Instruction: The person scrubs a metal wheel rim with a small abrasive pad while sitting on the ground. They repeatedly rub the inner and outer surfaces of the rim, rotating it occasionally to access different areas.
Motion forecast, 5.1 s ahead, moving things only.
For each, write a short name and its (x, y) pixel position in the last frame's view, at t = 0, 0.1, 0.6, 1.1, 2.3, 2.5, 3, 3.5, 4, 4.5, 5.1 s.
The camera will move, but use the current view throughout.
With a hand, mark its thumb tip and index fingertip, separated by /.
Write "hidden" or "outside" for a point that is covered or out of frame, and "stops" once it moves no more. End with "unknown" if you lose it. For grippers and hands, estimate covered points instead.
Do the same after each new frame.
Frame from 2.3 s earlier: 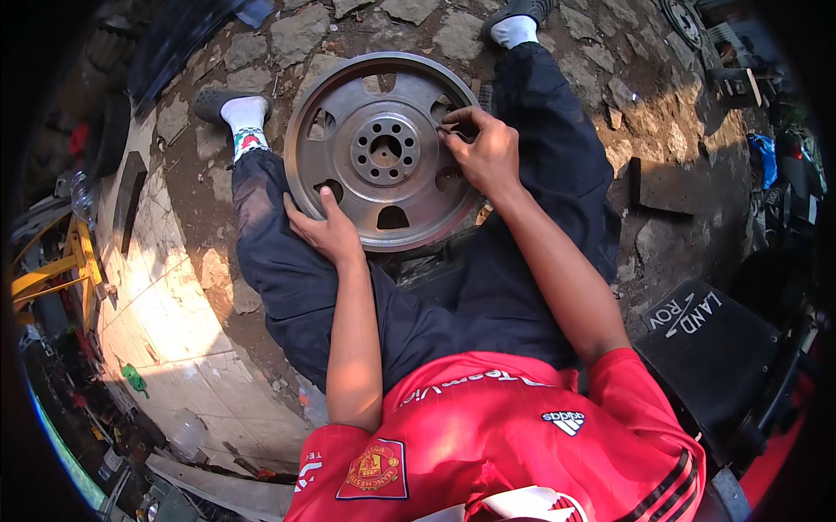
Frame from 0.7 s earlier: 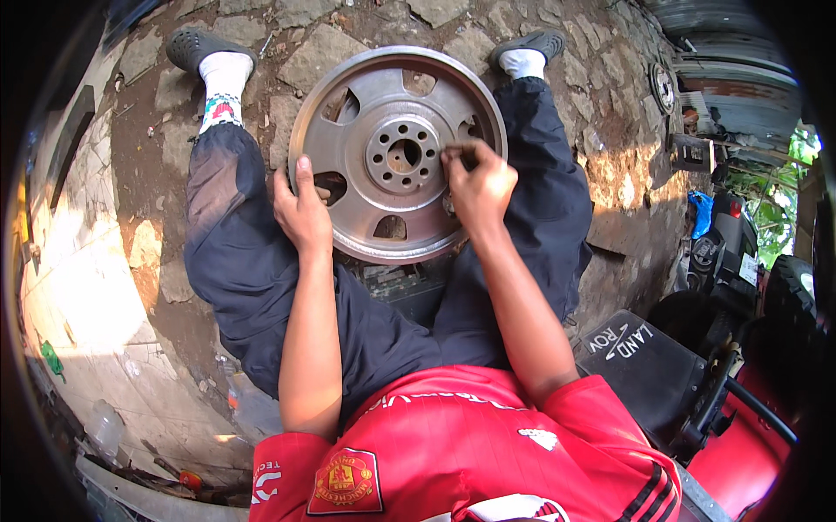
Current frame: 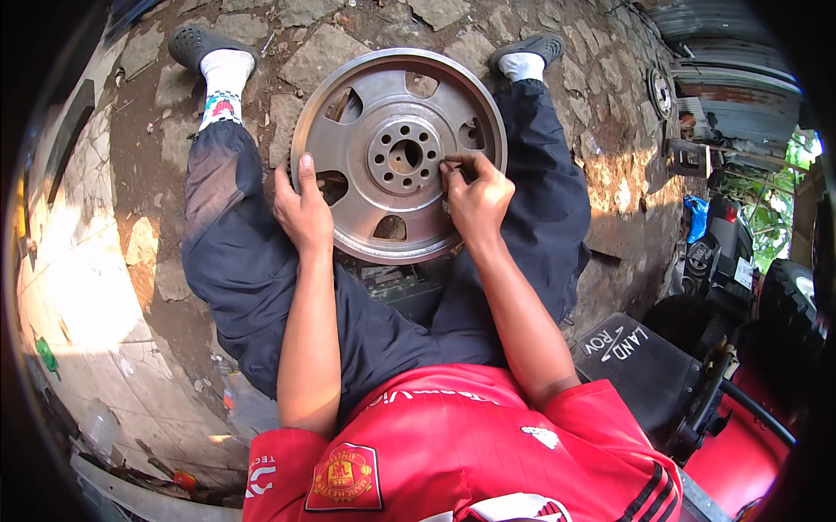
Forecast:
small brown abrasive pad: (448, 164) (447, 139) (448, 164) (449, 148) (453, 162) (451, 133) (452, 163) (451, 130) (452, 157) (450, 129) (451, 152)
left hand: (305, 152)/(295, 158) (303, 152)/(284, 155) (320, 154)/(287, 135) (321, 150)/(287, 136) (325, 151)/(288, 138) (326, 155)/(289, 137) (328, 158)/(290, 138) (324, 155)/(288, 135) (325, 154)/(289, 136) (324, 153)/(288, 134) (317, 154)/(287, 135)
right hand: (450, 164)/(452, 159) (449, 141)/(451, 137) (451, 163)/(452, 157) (451, 149)/(454, 143) (455, 163)/(456, 155) (453, 136)/(456, 129) (455, 164)/(456, 158) (455, 134)/(457, 129) (454, 158)/(455, 153) (452, 132)/(455, 126) (454, 152)/(456, 147)

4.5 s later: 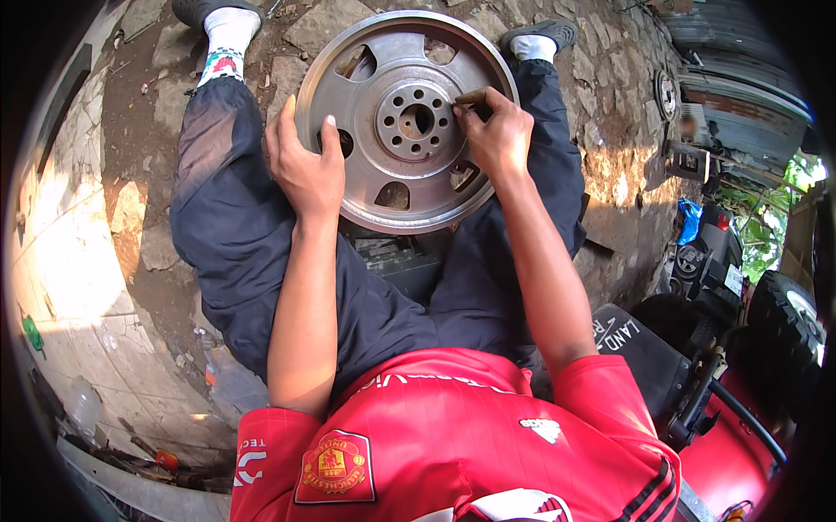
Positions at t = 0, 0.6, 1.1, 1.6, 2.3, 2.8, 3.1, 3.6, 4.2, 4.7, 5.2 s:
round metal wheel rim: (413, 123) (412, 122) (414, 123) (415, 120) (413, 120) (413, 120) (413, 120) (392, 120) (400, 139) (401, 126) (411, 125)
small brown abrasive pad: (461, 106) (460, 130) (453, 150) (463, 130) (428, 183) (415, 191) (471, 158) (493, 141) (501, 107) (485, 61) (465, 127)
left hand: (328, 119)/(291, 97) (321, 119)/(291, 98) (321, 120)/(292, 100) (322, 117)/(292, 98) (404, 198)/(393, 175) (398, 185)/(395, 171) (368, 143)/(352, 118) (278, 107)/(270, 104) (295, 164)/(287, 174) (313, 171)/(314, 168) (358, 102)/(330, 59)
right hand: (463, 109)/(467, 103) (463, 130)/(465, 124) (451, 146)/(457, 142) (465, 132)/(464, 131) (426, 187)/(440, 175) (422, 202)/(433, 176) (469, 157)/(475, 150) (489, 136)/(497, 134) (498, 104)/(505, 97) (481, 65)/(485, 52) (458, 131)/(463, 117)

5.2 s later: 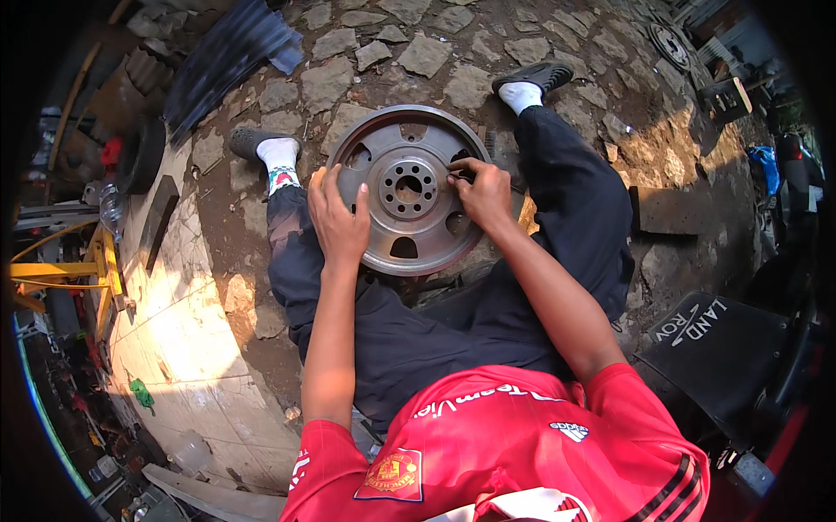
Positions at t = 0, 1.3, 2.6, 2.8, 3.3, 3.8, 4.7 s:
small brown abrasive pad: (456, 174) (464, 182) (442, 267) (431, 275) (368, 115) (403, 101) (410, 114)
left hand: (361, 187)/(332, 165) (393, 175)/(350, 149) (425, 270)/(418, 246) (406, 275)/(395, 249) (339, 111)/(334, 94) (385, 87)/(384, 81) (397, 116)/(385, 97)
right hand: (451, 179)/(452, 167) (461, 188)/(461, 178) (446, 265)/(441, 240) (444, 273)/(423, 243) (377, 101)/(365, 81) (408, 84)/(404, 75) (411, 96)/(409, 103)

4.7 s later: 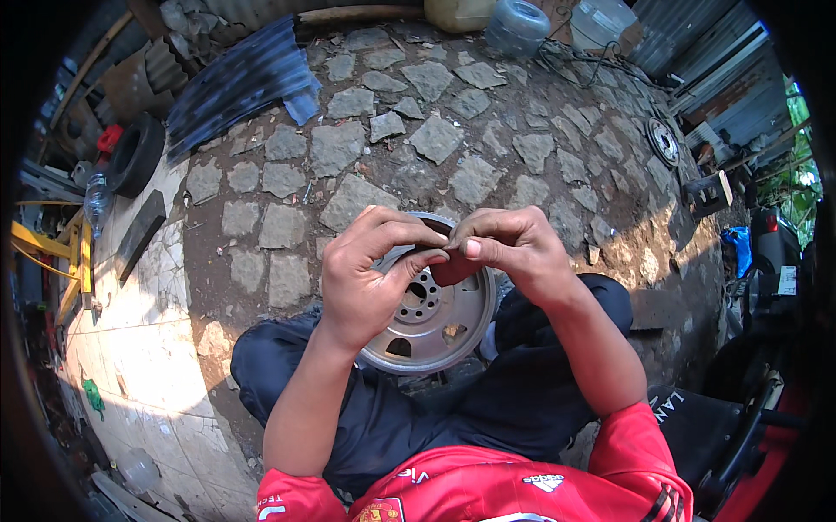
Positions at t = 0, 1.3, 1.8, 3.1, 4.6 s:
small brown abrasive pad: (453, 264) (462, 237) (471, 261) (448, 271) (443, 269)
left hand: (439, 260)/(433, 241) (438, 261)/(433, 210) (400, 232)/(383, 209) (416, 268)/(410, 234) (409, 267)/(406, 236)
right hand: (460, 249)/(451, 247) (453, 251)/(446, 225) (468, 269)/(468, 255) (455, 278)/(449, 268) (451, 277)/(447, 269)

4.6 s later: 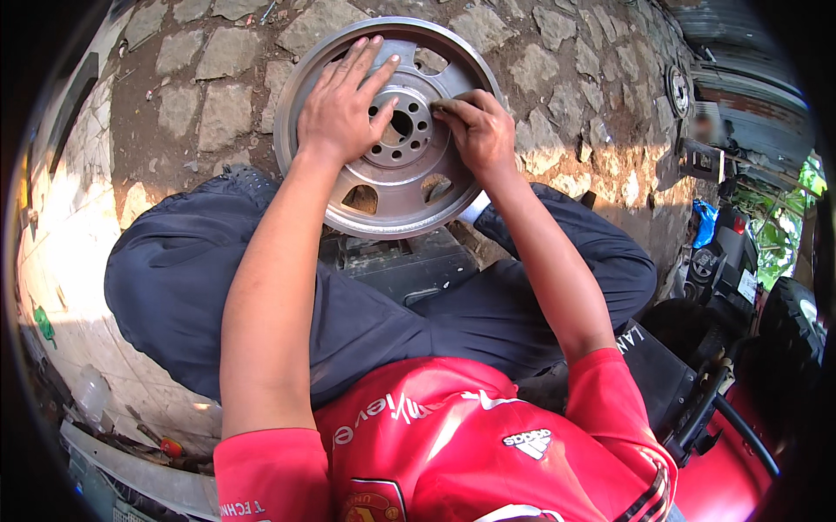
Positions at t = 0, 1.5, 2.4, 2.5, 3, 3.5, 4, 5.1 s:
small brown abrasive pad: (436, 108) (427, 94) (429, 98) (429, 94) (430, 95) (427, 97) (430, 99) (437, 104)
right hand: (444, 120)/(442, 109) (434, 103)/(429, 90) (438, 112)/(433, 99) (436, 106)/(432, 92) (435, 104)/(432, 90) (434, 107)/(431, 93) (435, 104)/(432, 93) (444, 109)/(436, 99)

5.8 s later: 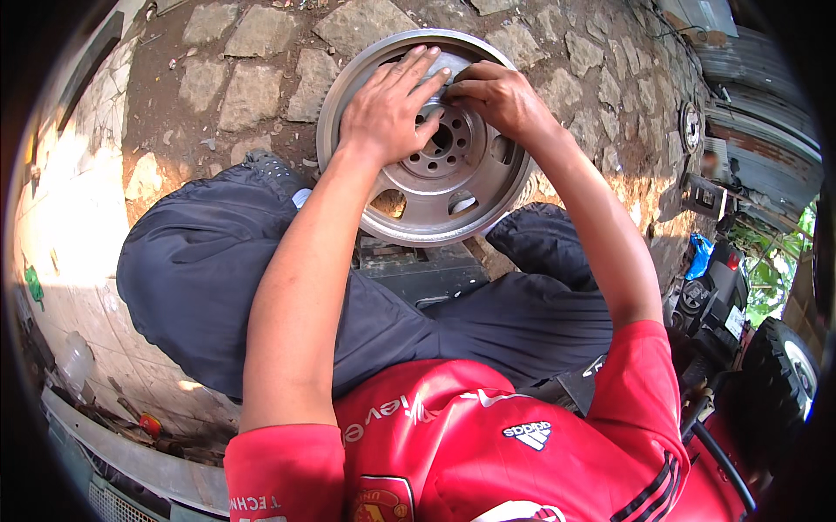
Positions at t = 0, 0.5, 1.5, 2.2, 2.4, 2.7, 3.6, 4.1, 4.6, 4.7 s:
small brown abrasive pad: (448, 95) (449, 96) (475, 139) (474, 122) (473, 145) (472, 117) (474, 121) (468, 114) (474, 129) (466, 106)
right hand: (458, 104)/(451, 92) (462, 107)/(456, 96) (477, 146)/(478, 135) (477, 128)/(479, 118) (475, 146)/(476, 136) (474, 124)/(476, 113) (476, 127)/(476, 115) (471, 117)/(472, 107) (474, 129)/(476, 119) (468, 112)/(470, 104)

